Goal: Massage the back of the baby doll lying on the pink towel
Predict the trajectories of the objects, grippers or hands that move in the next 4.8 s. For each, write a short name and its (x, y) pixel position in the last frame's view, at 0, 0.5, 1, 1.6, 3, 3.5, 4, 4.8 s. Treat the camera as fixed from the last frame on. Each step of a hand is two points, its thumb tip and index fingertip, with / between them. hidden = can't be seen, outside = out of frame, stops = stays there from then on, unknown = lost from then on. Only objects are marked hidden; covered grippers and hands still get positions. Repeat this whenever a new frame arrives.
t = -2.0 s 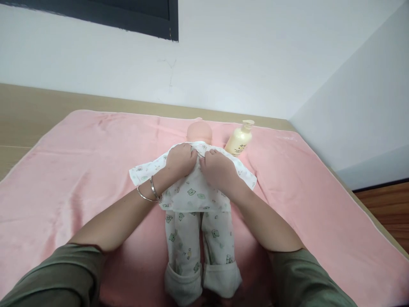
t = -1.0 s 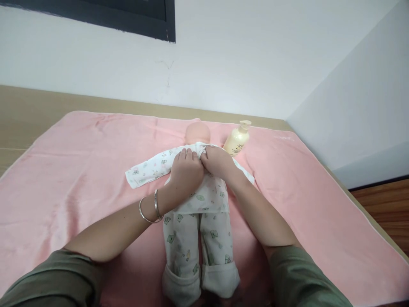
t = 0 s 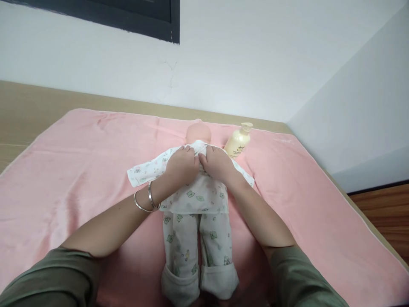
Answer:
left hand: (194, 157)/(195, 163) (194, 150)/(193, 155) (192, 150)/(191, 147) (192, 151)/(192, 148) (196, 156)/(198, 154) (196, 153)/(191, 151) (192, 152)/(191, 157) (191, 155)/(192, 158)
right hand: (201, 153)/(205, 153) (201, 150)/(205, 154) (199, 151)/(206, 149) (200, 149)/(207, 149) (200, 150)/(206, 150) (201, 154)/(202, 149) (200, 162)/(201, 158) (201, 151)/(204, 151)

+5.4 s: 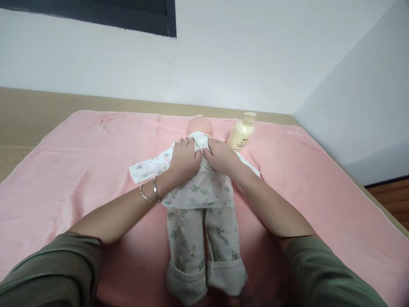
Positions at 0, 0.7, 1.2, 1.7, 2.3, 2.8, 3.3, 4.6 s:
right hand: (204, 148)/(205, 148) (204, 148)/(207, 139) (205, 145)/(206, 146) (203, 150)/(205, 145) (203, 153)/(203, 145) (204, 143)/(205, 142) (204, 149)/(203, 149) (202, 148)/(196, 139)

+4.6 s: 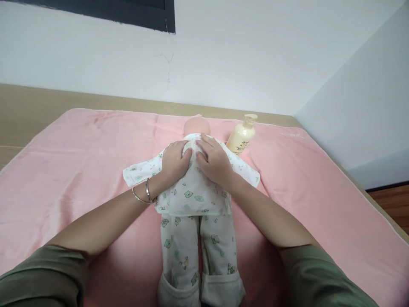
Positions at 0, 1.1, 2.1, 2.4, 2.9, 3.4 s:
left hand: (189, 147)/(192, 145) (190, 147)/(194, 147) (224, 83)/(242, 102) (222, 96)/(241, 109) (188, 104)/(212, 112) (187, 109)/(212, 110)
right hand: (200, 150)/(193, 141) (197, 153)/(191, 143) (244, 111)/(241, 107) (238, 116)/(236, 118) (231, 116)/(238, 118) (235, 117)/(239, 118)

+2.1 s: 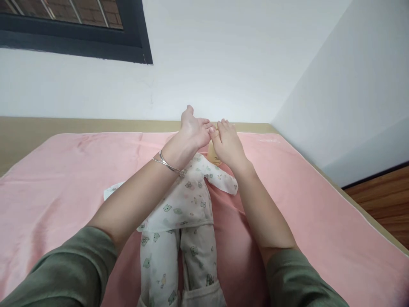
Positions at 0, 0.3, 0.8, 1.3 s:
left hand: (190, 105)/(212, 118) (191, 115)/(212, 124) (153, 127)/(181, 130) (147, 132)/(176, 130)
right hand: (209, 127)/(211, 122) (206, 131)/(208, 132) stops

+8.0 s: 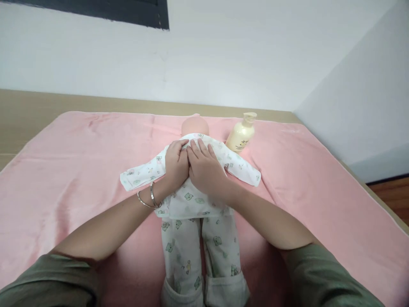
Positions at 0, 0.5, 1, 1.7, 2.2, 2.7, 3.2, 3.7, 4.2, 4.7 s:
left hand: (185, 149)/(190, 143) (181, 143)/(187, 138) (183, 144)/(188, 138) (185, 144)/(189, 138) (184, 147)/(191, 142) (189, 147)/(191, 138) (197, 155)/(197, 145) (199, 163)/(203, 154) (195, 157)/(196, 157) (191, 147)/(192, 149)
right hand: (192, 162)/(185, 147) (190, 168)/(186, 150) (195, 151)/(194, 138) (191, 160)/(185, 143) (192, 163)/(187, 146) (196, 157)/(197, 142) (202, 150)/(207, 141) (202, 145)/(207, 140) (202, 151)/(199, 145) (198, 158)/(198, 143)

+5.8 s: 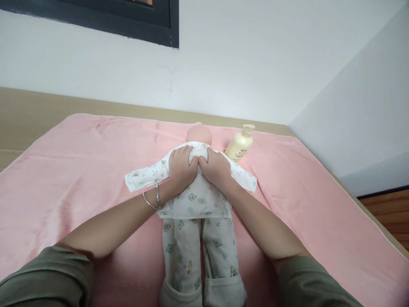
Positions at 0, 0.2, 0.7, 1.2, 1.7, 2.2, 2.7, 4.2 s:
left hand: (194, 155)/(193, 147) (194, 155)/(193, 147) (196, 158)/(197, 155) (194, 154)/(193, 156) (193, 154)/(192, 159) (195, 157)/(198, 158) (198, 157)/(197, 155) (195, 158)/(194, 148)
right hand: (202, 155)/(205, 156) (203, 155)/(206, 156) (202, 154)/(206, 153) (202, 159)/(200, 159) (202, 158)/(202, 155) (204, 155)/(204, 152) stops

